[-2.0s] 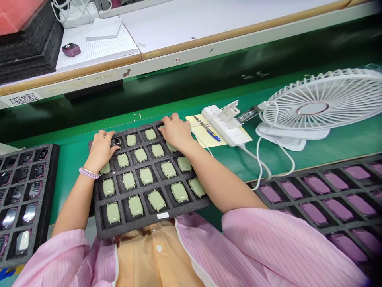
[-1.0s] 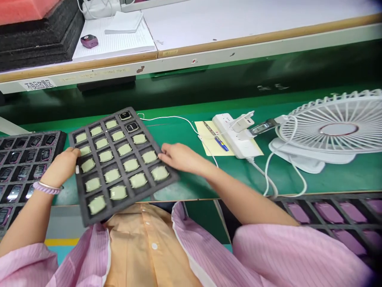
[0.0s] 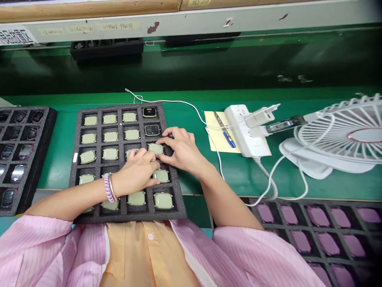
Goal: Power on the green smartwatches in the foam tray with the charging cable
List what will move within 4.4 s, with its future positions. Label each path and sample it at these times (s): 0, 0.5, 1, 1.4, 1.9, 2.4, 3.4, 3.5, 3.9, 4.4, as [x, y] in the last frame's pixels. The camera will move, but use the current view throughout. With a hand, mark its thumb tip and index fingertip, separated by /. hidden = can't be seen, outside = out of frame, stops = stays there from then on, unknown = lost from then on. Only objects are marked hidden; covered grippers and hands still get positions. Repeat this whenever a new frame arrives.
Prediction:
left hand: [156, 180]/[155, 169] [158, 179]/[157, 171] [157, 180]/[156, 172] [158, 180]/[157, 171] [158, 181]/[157, 171] [158, 181]/[157, 171] [136, 142]/[139, 135] [129, 138]/[130, 131] [130, 140]/[133, 133] [130, 140]/[130, 129]
right hand: [157, 154]/[157, 144] [154, 155]/[156, 146] [154, 155]/[156, 147] [155, 156]/[156, 147] [156, 155]/[156, 147] [157, 156]/[156, 147] [154, 130]/[155, 126] [152, 131]/[154, 127] [156, 137]/[154, 136] [129, 122]/[128, 116]

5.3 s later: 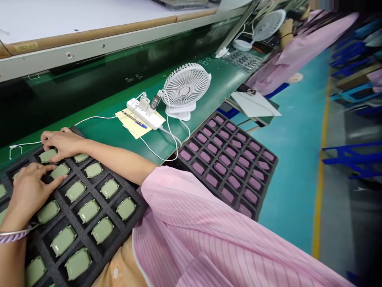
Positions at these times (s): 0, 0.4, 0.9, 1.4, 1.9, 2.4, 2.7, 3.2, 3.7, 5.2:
green smartwatch: [48, 155] [50, 157] [54, 159] [54, 159] [55, 159] [49, 160] stops
left hand: [62, 178]/[54, 169] [64, 179]/[58, 169] [67, 181]/[63, 171] [68, 182]/[63, 171] [68, 182]/[63, 172] [72, 203]/[68, 190] [87, 223]/[87, 207] [97, 217]/[82, 202] [94, 215]/[90, 205] [88, 211]/[74, 200]
right hand: [52, 162]/[51, 152] [52, 162]/[51, 155] [58, 164]/[56, 157] [58, 164]/[56, 157] [59, 164]/[57, 157] [64, 175]/[61, 168] [80, 198]/[75, 189] [81, 198]/[76, 188] [79, 199]/[77, 189] [72, 189]/[69, 182]

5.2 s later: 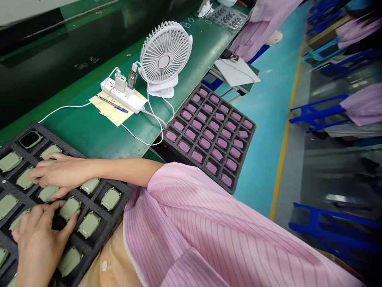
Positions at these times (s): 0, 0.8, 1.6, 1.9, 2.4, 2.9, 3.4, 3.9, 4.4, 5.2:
left hand: [75, 213]/[59, 204] [84, 212]/[78, 200] [82, 263]/[72, 249] [83, 261]/[71, 248] [83, 259]/[73, 248] [83, 259]/[73, 248] [84, 258]/[73, 247] [86, 259]/[73, 246] [52, 244]/[56, 232] [64, 243]/[61, 225]
right hand: [53, 195]/[50, 187] [63, 198]/[59, 188] [102, 229]/[94, 210] [100, 234]/[92, 216] [96, 236]/[92, 218] [97, 236]/[92, 218] [100, 235]/[93, 220] [97, 236]/[92, 220] [48, 223]/[43, 211] [46, 223]/[37, 213]

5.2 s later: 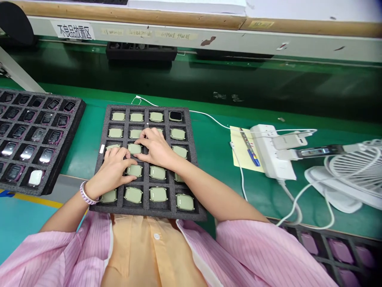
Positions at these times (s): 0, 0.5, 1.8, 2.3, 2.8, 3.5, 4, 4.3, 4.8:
left hand: [134, 176]/[136, 165] [137, 177]/[137, 166] [135, 180]/[136, 167] [135, 181]/[136, 167] [136, 150]/[137, 143] [136, 138]/[135, 128] stops
right hand: [135, 155]/[133, 145] [134, 156]/[133, 146] [137, 156]/[134, 146] [136, 157]/[134, 146] [138, 131]/[136, 128] [135, 120]/[135, 114] stops

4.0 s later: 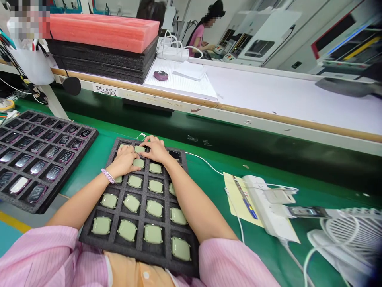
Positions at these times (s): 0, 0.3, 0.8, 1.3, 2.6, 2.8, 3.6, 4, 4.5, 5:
left hand: [139, 168]/[138, 159] [140, 169]/[138, 161] [140, 169]/[138, 161] [140, 169]/[138, 161] [127, 167]/[128, 154] [117, 167]/[120, 158] [121, 165]/[124, 156] stops
right hand: [139, 154]/[138, 147] [140, 154]/[139, 148] [140, 155]/[139, 148] [140, 154]/[139, 148] [139, 153]/[139, 146] [131, 150]/[130, 143] [124, 151]/[126, 146] stops

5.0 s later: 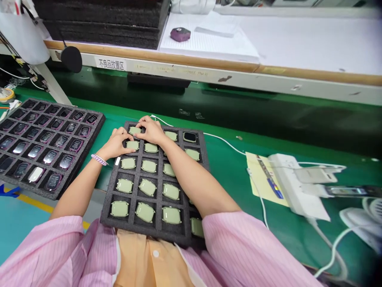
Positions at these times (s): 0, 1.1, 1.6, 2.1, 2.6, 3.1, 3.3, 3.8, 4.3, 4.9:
green smartwatch: [128, 163] [128, 163] [127, 162] [128, 161] [128, 162] [134, 150] stops
left hand: [134, 151]/[132, 142] [131, 150]/[130, 138] [122, 192]/[125, 180] [124, 188]/[126, 176] [126, 189]/[127, 177] [133, 175]/[133, 163] [135, 175]/[133, 163] [134, 175]/[133, 163] [134, 174]/[132, 162] [124, 194]/[125, 184]
right hand: [135, 135]/[135, 130] [135, 134]/[135, 127] [129, 169]/[128, 160] [129, 168]/[128, 159] [128, 168]/[127, 159] [134, 157]/[132, 148] [134, 156]/[132, 148] [135, 156]/[132, 147] [135, 156]/[132, 147] [217, 135]/[215, 126]

